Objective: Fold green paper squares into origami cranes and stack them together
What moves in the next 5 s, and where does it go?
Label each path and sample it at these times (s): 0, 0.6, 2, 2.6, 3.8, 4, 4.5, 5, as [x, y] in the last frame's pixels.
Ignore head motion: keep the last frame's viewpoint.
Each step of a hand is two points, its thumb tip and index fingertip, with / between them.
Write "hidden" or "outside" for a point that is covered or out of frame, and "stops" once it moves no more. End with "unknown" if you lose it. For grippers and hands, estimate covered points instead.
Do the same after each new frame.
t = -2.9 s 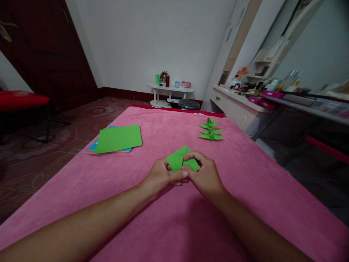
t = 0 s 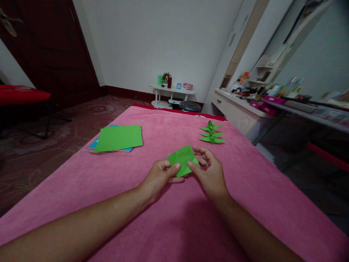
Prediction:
left hand: [182, 164]/[187, 166] [184, 170]/[186, 164] [186, 171]/[188, 168] [186, 171]/[188, 167] [186, 174]/[187, 168] [186, 172]/[187, 169] [181, 167]/[186, 171] [183, 169]/[185, 172]
right hand: [190, 162]/[193, 150] [194, 162]/[192, 156] [191, 166]/[187, 166] [189, 162]/[190, 157] [188, 166]/[188, 160] [186, 167]/[186, 160] [184, 169]/[186, 166] [183, 167]/[183, 165]

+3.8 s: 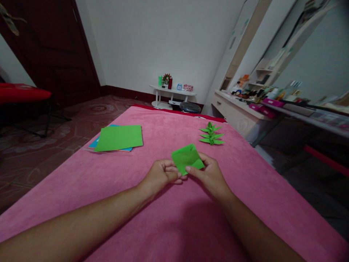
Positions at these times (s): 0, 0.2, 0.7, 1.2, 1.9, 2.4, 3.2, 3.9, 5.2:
partly folded green origami paper: [187, 159] [186, 159] [185, 160] [184, 161] [184, 161] [184, 163] [182, 162] [179, 163] [181, 168]
left hand: [185, 174]/[186, 169] [186, 173]/[187, 170] [181, 167]/[185, 172] [182, 170]/[184, 173] [180, 170]/[181, 173] [176, 160]/[184, 170] [173, 163]/[182, 168] [174, 166]/[184, 171] [182, 170]/[185, 170]
right hand: [187, 167]/[188, 160] [186, 168]/[186, 161] [184, 169]/[186, 166] [183, 168]/[182, 166] [187, 169]/[184, 164] [188, 169]/[182, 168] [186, 169]/[184, 162] [187, 169]/[187, 163] [183, 170]/[184, 168]

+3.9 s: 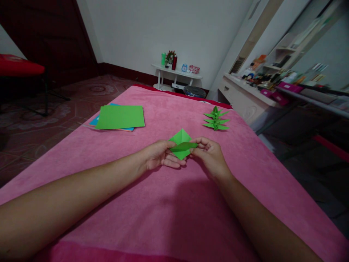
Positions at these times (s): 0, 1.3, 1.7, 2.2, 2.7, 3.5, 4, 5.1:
partly folded green origami paper: [183, 144] [184, 149] [190, 143] [191, 142] [191, 140] [190, 141] stops
left hand: [177, 147]/[187, 152] [185, 151]/[187, 151] [179, 142]/[187, 146] [181, 140]/[189, 147] [180, 140]/[189, 145] [179, 139]/[189, 145] [180, 140]/[188, 147] [180, 141]/[187, 148]
right hand: [190, 150]/[191, 144] [187, 151]/[187, 149] [194, 146]/[188, 144] [195, 146]/[185, 141] [195, 145]/[185, 140] [193, 146]/[183, 141] [192, 147]/[182, 143] [190, 148]/[183, 144]

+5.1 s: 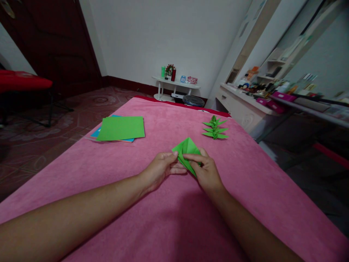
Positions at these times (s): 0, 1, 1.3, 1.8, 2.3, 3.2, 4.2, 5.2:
partly folded green origami paper: [188, 154] [190, 155] [189, 156] [188, 157] [186, 157] [188, 163] [191, 166] [187, 167]
left hand: [180, 153]/[186, 159] [181, 155]/[188, 161] [181, 155]/[187, 161] [183, 155]/[190, 163] [182, 152]/[187, 161] [184, 156]/[180, 170] [188, 159]/[183, 172] [187, 155]/[187, 167]
right hand: [190, 159]/[182, 155] [191, 159]/[184, 155] [190, 159]/[183, 156] [189, 160]/[183, 156] [187, 161]/[188, 154] [195, 153]/[202, 145] [198, 151]/[197, 153] [192, 157]/[190, 158]

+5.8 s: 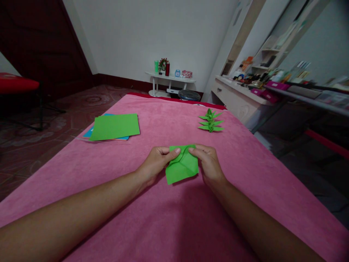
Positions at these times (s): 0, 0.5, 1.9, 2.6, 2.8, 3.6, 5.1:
partly folded green origami paper: [182, 162] [179, 165] [183, 167] [185, 168] [187, 172] [186, 167] [184, 174]
left hand: [183, 150]/[184, 157] [181, 150]/[183, 156] [184, 157]/[186, 158] [185, 161]/[182, 166] [185, 169]/[181, 171] [183, 161]/[181, 167] [184, 162]/[178, 174]
right hand: [189, 149]/[188, 156] [185, 151]/[184, 160] [189, 150]/[190, 153] [187, 150]/[189, 154] [186, 153]/[188, 156] [185, 158]/[185, 156] [179, 169]/[184, 163]

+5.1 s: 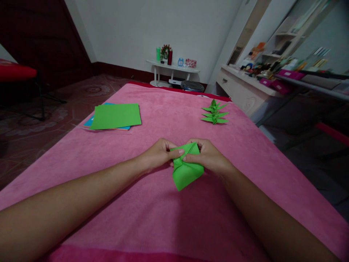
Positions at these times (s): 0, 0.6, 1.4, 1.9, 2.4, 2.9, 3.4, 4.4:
partly folded green origami paper: [187, 164] [191, 161] [189, 159] [189, 158] [179, 132] [177, 131] [183, 137] [180, 143]
left hand: [187, 152]/[181, 164] [189, 152]/[183, 159] [187, 157]/[183, 160] [188, 155]/[183, 159] [176, 133]/[175, 139] [175, 131]/[172, 138] [180, 137]/[179, 142] [179, 143]/[177, 146]
right hand: [182, 159]/[187, 153] [187, 148]/[191, 150] [187, 146]/[193, 150] [185, 146]/[190, 147] [182, 143]/[181, 153] [183, 142]/[184, 146] [192, 136]/[195, 140] [187, 141]/[191, 147]

